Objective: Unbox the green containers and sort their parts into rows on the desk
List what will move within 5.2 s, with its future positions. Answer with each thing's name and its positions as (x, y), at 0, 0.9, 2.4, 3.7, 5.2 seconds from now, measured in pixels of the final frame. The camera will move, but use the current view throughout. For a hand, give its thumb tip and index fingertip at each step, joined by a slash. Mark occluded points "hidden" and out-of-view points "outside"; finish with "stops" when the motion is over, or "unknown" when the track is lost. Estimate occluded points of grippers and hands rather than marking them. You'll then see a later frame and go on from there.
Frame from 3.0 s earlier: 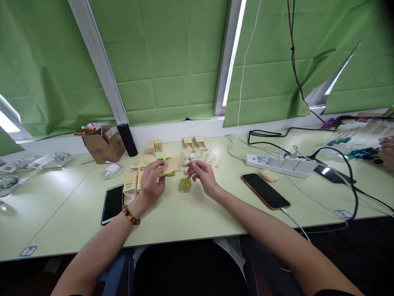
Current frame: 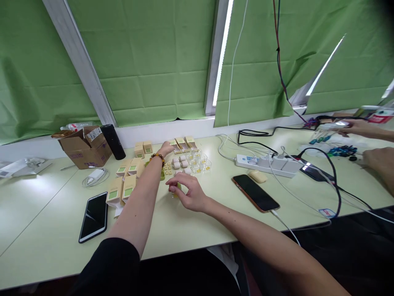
green container base: (176, 189) (171, 188) (167, 181) (152, 177) (156, 180)
clear plastic lid: hidden (174, 192) (173, 183) (168, 179) (209, 175)
white rounded case: hidden hidden (172, 181) (158, 178) (161, 181)
left hand: (179, 140)/(176, 137) (165, 192)/(168, 179) (165, 186)/(166, 174) (149, 170)/(148, 176) (153, 173)/(152, 178)
right hand: (171, 186)/(166, 188) (175, 198)/(174, 186) (167, 190)/(176, 173) (171, 183)/(173, 176) (218, 176)/(215, 177)

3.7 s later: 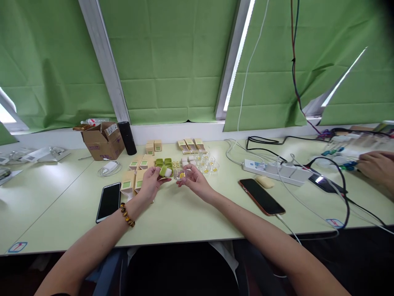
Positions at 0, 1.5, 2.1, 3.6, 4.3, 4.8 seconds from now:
green container base: (164, 171) (167, 175) (167, 175) (180, 167) (182, 170) (182, 176)
clear plastic lid: (180, 173) (217, 175) stops
white rounded case: (169, 173) (172, 176) (172, 177) (184, 168) (186, 171) (178, 178)
right hand: (182, 178)/(183, 172) (225, 177)/(222, 178) (226, 179)/(222, 178) (176, 174)/(182, 163) (180, 180)/(182, 166) (179, 181)/(178, 172)

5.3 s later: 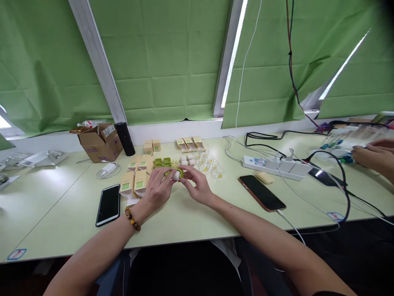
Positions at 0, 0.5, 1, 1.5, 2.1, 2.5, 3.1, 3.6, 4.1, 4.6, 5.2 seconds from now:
green container base: (179, 173) (179, 174) (180, 174) (180, 175) (179, 176) (174, 193) stops
white rounded case: (175, 175) (177, 177) (178, 178) (175, 175) (164, 166) (163, 165) (177, 176) (192, 164) (196, 173) stops
left hand: (173, 180)/(177, 172) (177, 181)/(181, 170) (177, 181)/(183, 172) (174, 178)/(178, 169) (163, 164)/(165, 160) (161, 164)/(165, 160) (178, 178)/(173, 165) (170, 175)/(171, 170) (169, 177)/(173, 174) stops
right hand: (182, 179)/(178, 168) (179, 177)/(175, 170) (181, 177)/(173, 169) (178, 179)/(174, 169) (182, 183)/(179, 173) (181, 200)/(175, 189) (177, 181)/(176, 172) (192, 170)/(188, 161) (203, 174)/(198, 172) (204, 177)/(197, 173) (190, 184)/(187, 171)

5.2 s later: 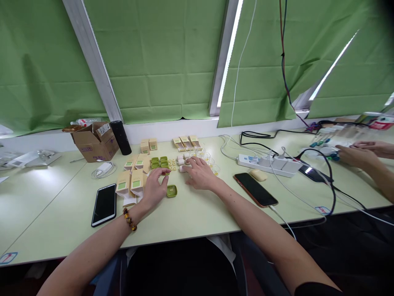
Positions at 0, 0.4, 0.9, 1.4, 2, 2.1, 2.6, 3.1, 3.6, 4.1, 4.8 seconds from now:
green container base: (171, 191) (171, 191) (171, 191) (173, 191) (172, 183) (173, 177) (181, 170) (177, 175) stops
left hand: (167, 177)/(170, 173) (167, 177)/(170, 173) (166, 177)/(170, 173) (171, 187)/(172, 183) (173, 178)/(171, 173) (169, 173)/(169, 169) (169, 175)/(170, 172) (170, 177)/(175, 173) (170, 176)/(173, 177) (173, 180)/(176, 179) (176, 182)/(176, 170)
right hand: (187, 182)/(184, 170) (190, 180)/(185, 166) (197, 175)/(194, 171) (196, 175)/(192, 169) (173, 188)/(167, 176) (175, 184)/(172, 170) (185, 177)/(180, 165) (180, 179)/(175, 171) (179, 180)/(174, 174) (180, 180)/(174, 176) (183, 180)/(179, 173)

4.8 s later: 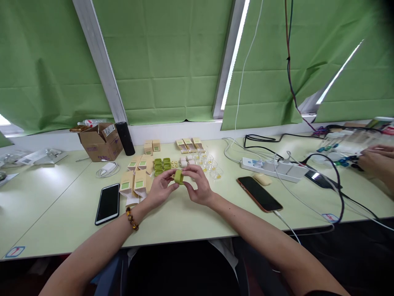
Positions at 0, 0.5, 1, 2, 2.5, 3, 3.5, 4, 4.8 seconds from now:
green container base: (179, 177) (178, 181) (179, 181) (160, 166) (165, 171) (169, 171) (165, 164) (166, 167) (170, 179)
left hand: (179, 184)/(179, 171) (177, 184)/(182, 181) (178, 183)/(182, 179) (162, 165)/(156, 159) (171, 173)/(167, 168) (169, 176)/(169, 180) (161, 163)/(167, 166) (162, 163)/(164, 169) (168, 182)/(168, 190)
right hand: (186, 182)/(182, 174) (183, 178)/(178, 179) (183, 177)/(179, 180) (184, 173)/(180, 176) (181, 174)/(179, 176) (177, 187)/(176, 186) (176, 195)/(174, 194) (175, 197)/(173, 197) (174, 199)/(175, 200)

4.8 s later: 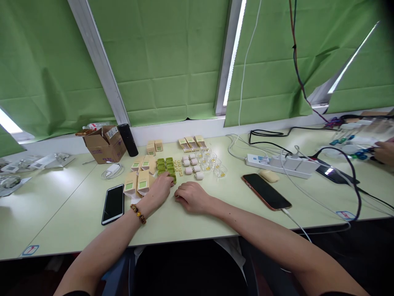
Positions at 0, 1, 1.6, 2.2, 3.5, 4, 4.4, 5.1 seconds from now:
tan box with green label: (159, 146) (159, 146) (159, 146) (159, 146) (163, 145) (182, 181) (181, 183) (177, 177)
left hand: (171, 182)/(171, 190) (171, 181)/(171, 187) (148, 152)/(151, 146) (157, 146)/(158, 138) (162, 147)/(162, 138) (176, 168)/(170, 166) (176, 171)/(172, 173) (179, 183)/(177, 171)
right hand: (178, 198)/(178, 199) (178, 199)/(179, 200) (179, 198)/(179, 200) (178, 200)/(178, 201) (178, 199)/(179, 200) (193, 172)/(190, 163) (184, 195)/(178, 171) (183, 185)/(183, 166)

